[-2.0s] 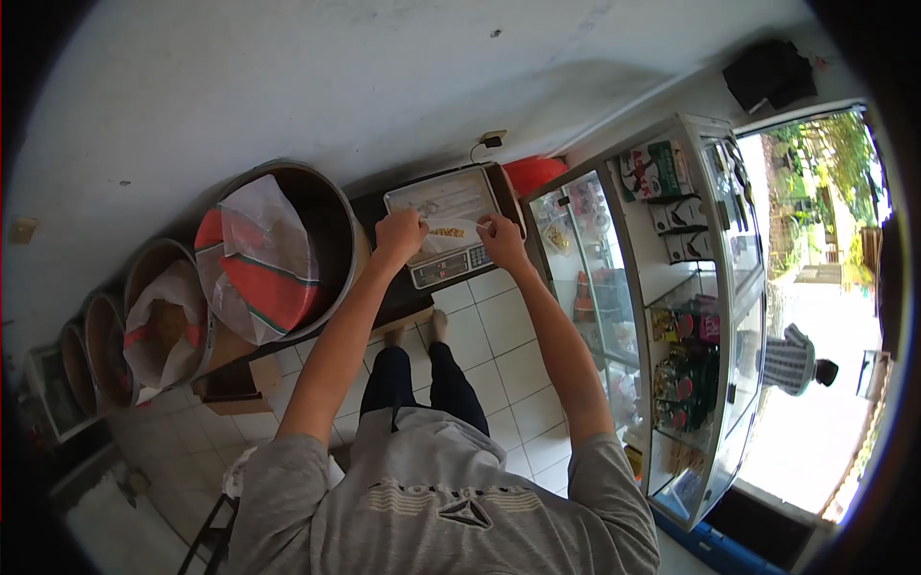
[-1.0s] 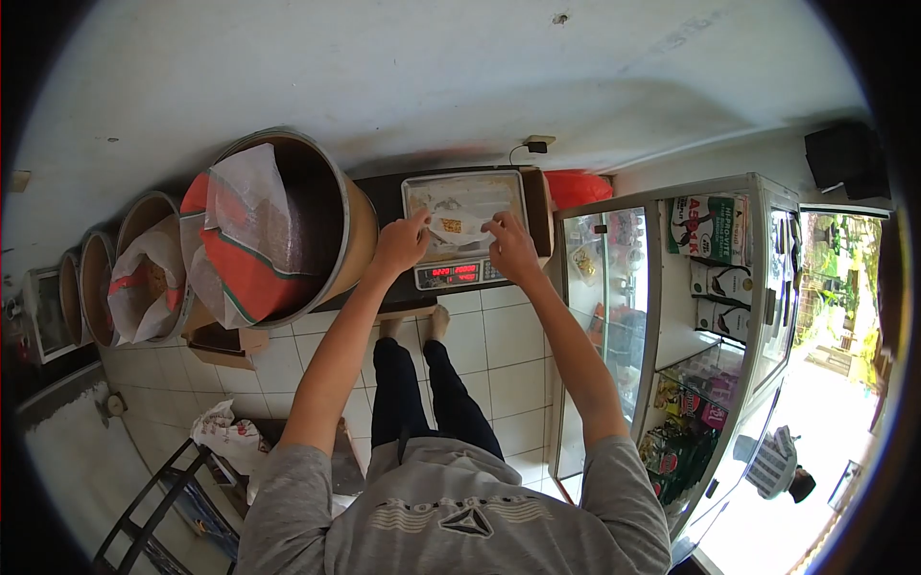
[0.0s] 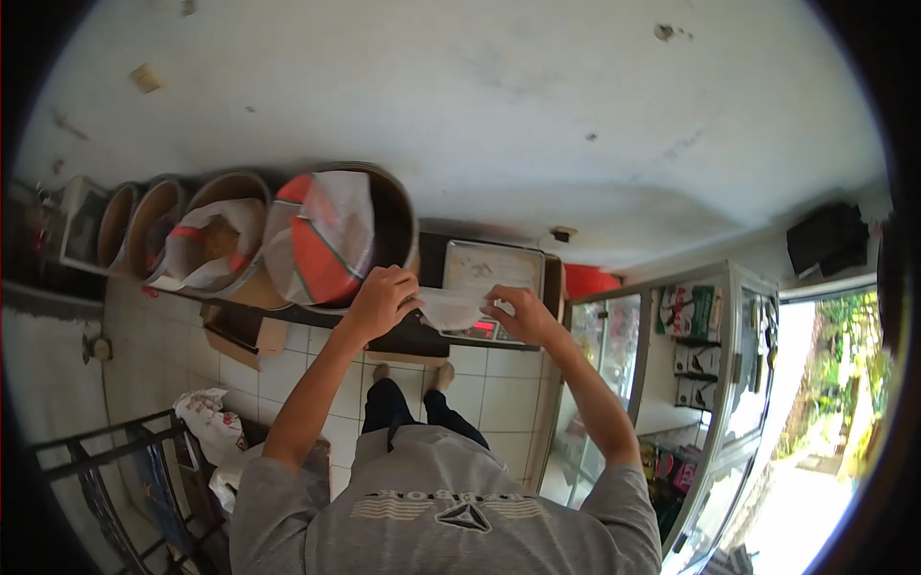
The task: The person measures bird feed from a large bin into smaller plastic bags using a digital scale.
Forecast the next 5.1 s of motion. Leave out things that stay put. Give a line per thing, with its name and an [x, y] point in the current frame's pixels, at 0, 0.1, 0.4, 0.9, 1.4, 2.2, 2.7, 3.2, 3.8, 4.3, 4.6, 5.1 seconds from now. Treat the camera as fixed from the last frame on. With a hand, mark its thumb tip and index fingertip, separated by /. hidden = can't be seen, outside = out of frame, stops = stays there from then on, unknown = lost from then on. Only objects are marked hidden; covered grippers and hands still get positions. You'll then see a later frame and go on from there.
small clear plastic bag of bird feed: [450, 309] [419, 316] [283, 294] [171, 235] [158, 228] [186, 235] [204, 235] [201, 238] [181, 227] [290, 209] [441, 255] [490, 274]
left hand: [419, 304]/[411, 295] [381, 314]/[370, 297] [297, 331]/[293, 277] [217, 266]/[231, 240] [178, 246]/[191, 233] [192, 246]/[210, 238] [193, 248]/[209, 239] [195, 250]/[213, 243] [197, 249]/[214, 237] [267, 191]/[275, 186] [425, 224]/[420, 221] [473, 266]/[470, 263]
right hand: [488, 307]/[492, 301] [460, 307]/[462, 301] [256, 275]/[260, 269] [126, 199]/[134, 198] [125, 193]/[133, 192] [155, 202]/[164, 202] [182, 209]/[193, 205] [178, 208]/[189, 207] [159, 192]/[163, 192] [323, 184]/[327, 184] [481, 247]/[487, 246] [520, 278]/[523, 280]

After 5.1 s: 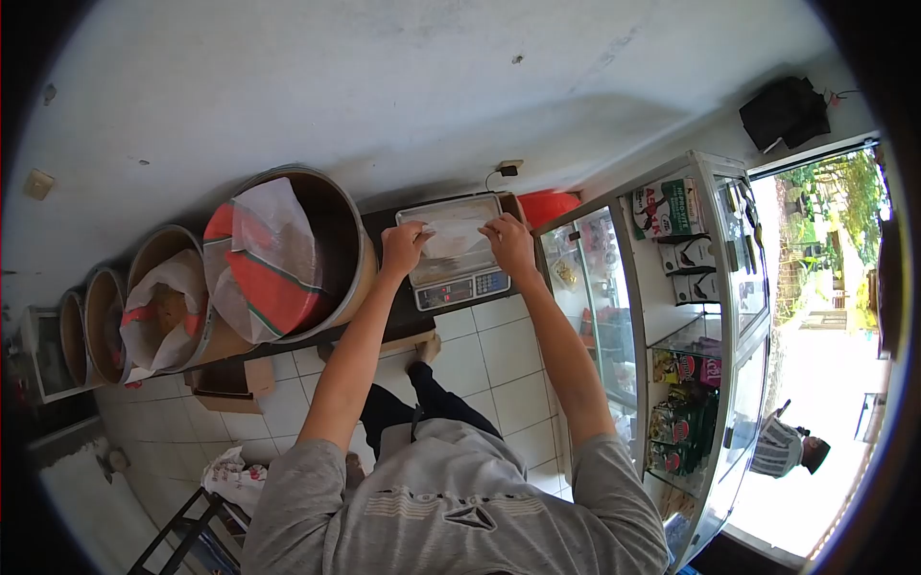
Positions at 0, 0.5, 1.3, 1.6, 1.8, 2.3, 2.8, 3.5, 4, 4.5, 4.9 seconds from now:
small clear plastic bag of bird feed: [452, 236] [451, 240] [451, 239] [451, 239] [453, 240] [447, 246] [339, 294] [193, 305] [179, 308] stops
left hand: [431, 234]/[426, 231] [426, 242]/[423, 238] [432, 236]/[426, 215] [427, 229]/[432, 236] [432, 227]/[439, 227] [410, 236]/[409, 225] [304, 306]/[287, 310] [159, 315]/[150, 295] [155, 310]/[150, 293] [150, 298]/[148, 296] [150, 301]/[148, 301]
right hand: [485, 230]/[489, 230] [476, 241]/[480, 243] [482, 236]/[485, 222] [477, 230]/[469, 239] [469, 233]/[467, 240] [475, 249]/[483, 253] [378, 266]/[375, 248] [231, 265]/[226, 262] [209, 279]/[209, 265] [215, 271]/[219, 270] [202, 273]/[204, 269]

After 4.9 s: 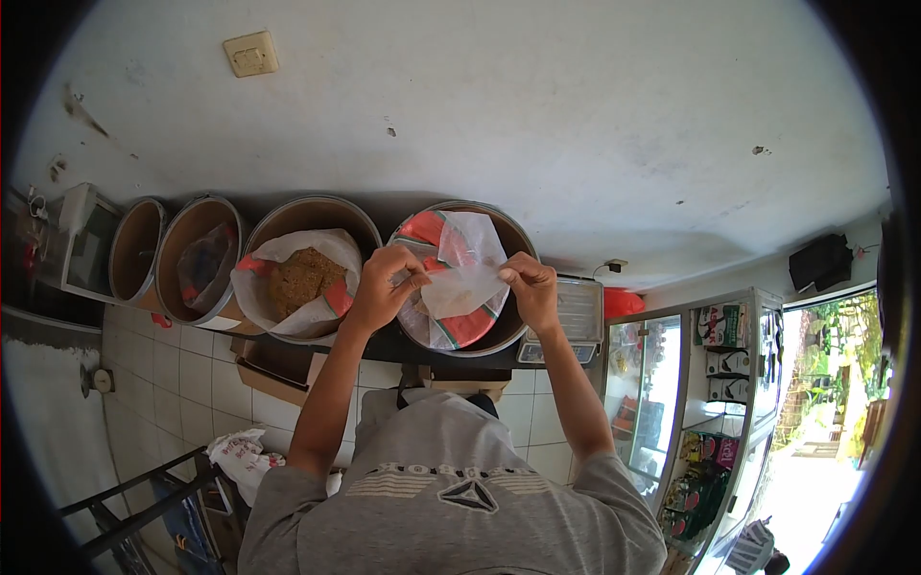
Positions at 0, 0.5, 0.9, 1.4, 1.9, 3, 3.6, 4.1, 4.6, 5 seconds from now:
small clear plastic bag of bird feed: [460, 290] [459, 288] [456, 271] [454, 260] [448, 279] [442, 285] [439, 278] [443, 286] stops
left hand: [427, 275]/[417, 274] [424, 269]/[423, 261] [421, 278]/[423, 274] [421, 269]/[424, 271] [419, 282]/[418, 284] [412, 277]/[411, 287] [407, 271]/[411, 280] [413, 271]/[413, 280] stops
right hand: [496, 276]/[498, 274] [500, 270]/[501, 272] [489, 270]/[493, 247] [486, 263]/[483, 259] [479, 271]/[473, 271] [473, 274]/[463, 291] [471, 276]/[462, 282] [475, 275]/[463, 291] [476, 272]/[464, 280] [479, 273]/[469, 275]

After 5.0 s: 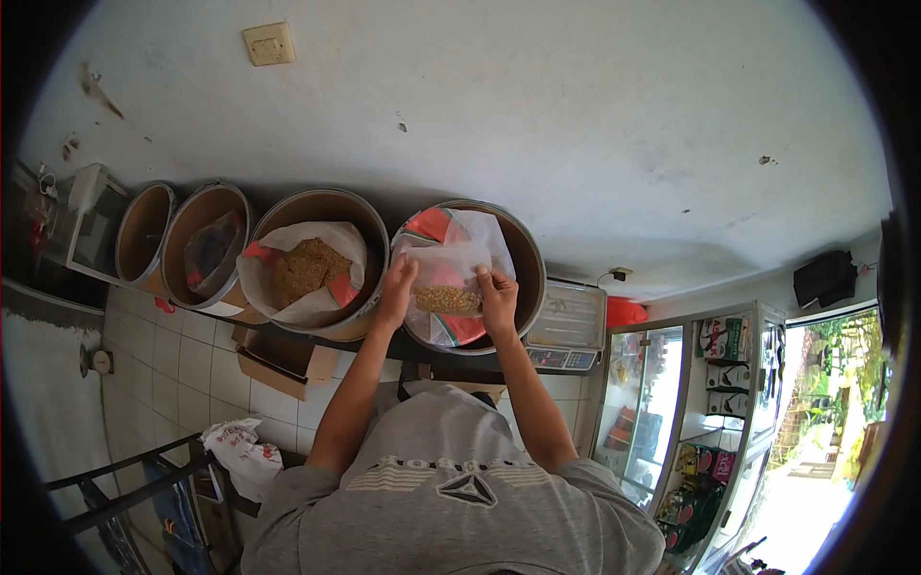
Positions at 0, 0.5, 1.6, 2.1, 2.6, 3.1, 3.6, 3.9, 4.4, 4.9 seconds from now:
small clear plastic bag of bird feed: [448, 280] [460, 285] [462, 276] [463, 273] [463, 270] [461, 268] [462, 276] [459, 275] [462, 272] [461, 267]
right hand: [482, 269]/[472, 271] [496, 268]/[484, 279] [502, 257]/[493, 268] [507, 256]/[504, 274] [508, 254]/[502, 270] [503, 257]/[489, 271] [502, 262]/[485, 272] [502, 263]/[486, 277] [503, 264]/[492, 272] [495, 271]/[489, 277]

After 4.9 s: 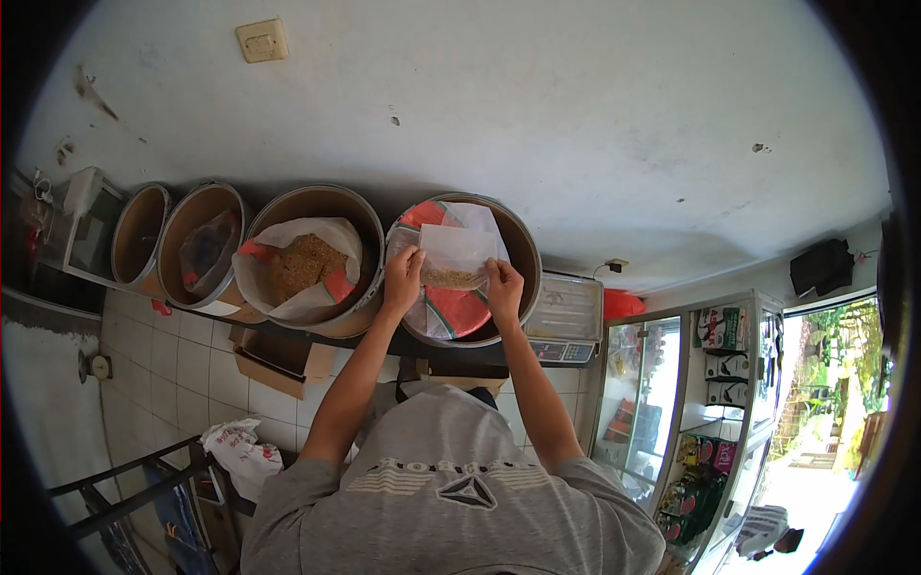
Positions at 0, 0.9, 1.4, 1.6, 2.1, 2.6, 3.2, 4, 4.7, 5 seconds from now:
small clear plastic bag of bird feed: [456, 259] [453, 289] [451, 289] [450, 287] [449, 286] [448, 307] stops
left hand: [423, 252]/[422, 258] [420, 291]/[416, 296] [421, 277]/[418, 280] [421, 272]/[419, 272] [421, 271]/[418, 271] [416, 329]/[415, 328] [418, 330]/[412, 324] [420, 337]/[423, 317] [409, 342]/[419, 328] [410, 335]/[417, 328]
right hand: [491, 261]/[485, 268] [483, 298]/[480, 300] [485, 288]/[484, 290] [482, 282]/[483, 282] [480, 281]/[483, 285] [480, 328]/[474, 328] [475, 340]/[478, 350] [477, 351]/[473, 323] [481, 357]/[473, 336] [489, 347]/[481, 333]

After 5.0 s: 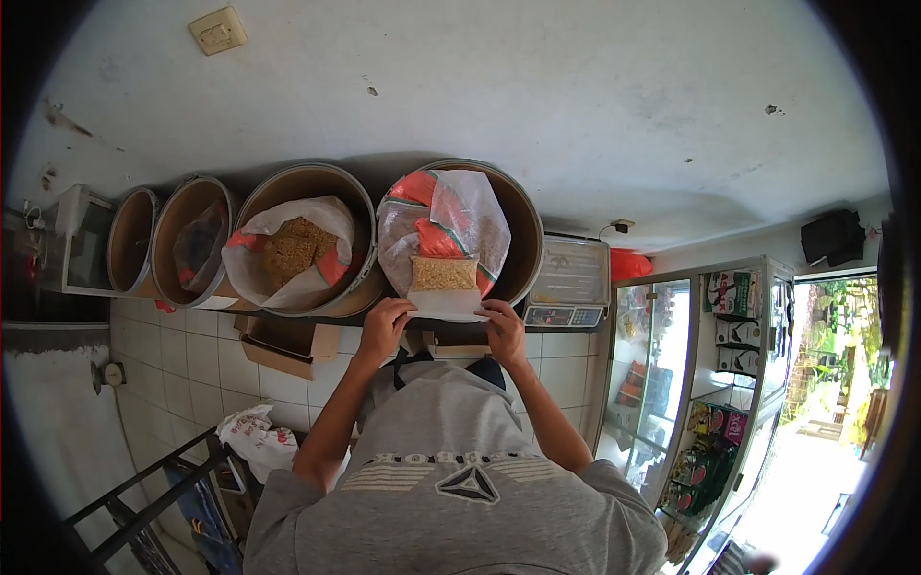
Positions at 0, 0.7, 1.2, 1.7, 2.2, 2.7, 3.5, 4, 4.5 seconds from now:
right hand: [490, 323]/[481, 309] [488, 314]/[482, 305] [483, 303]/[485, 299] [485, 294]/[487, 292] [470, 314]/[476, 298] [482, 312]/[474, 302] [481, 306]/[480, 301] [483, 302]/[482, 300] [473, 314]/[474, 301]

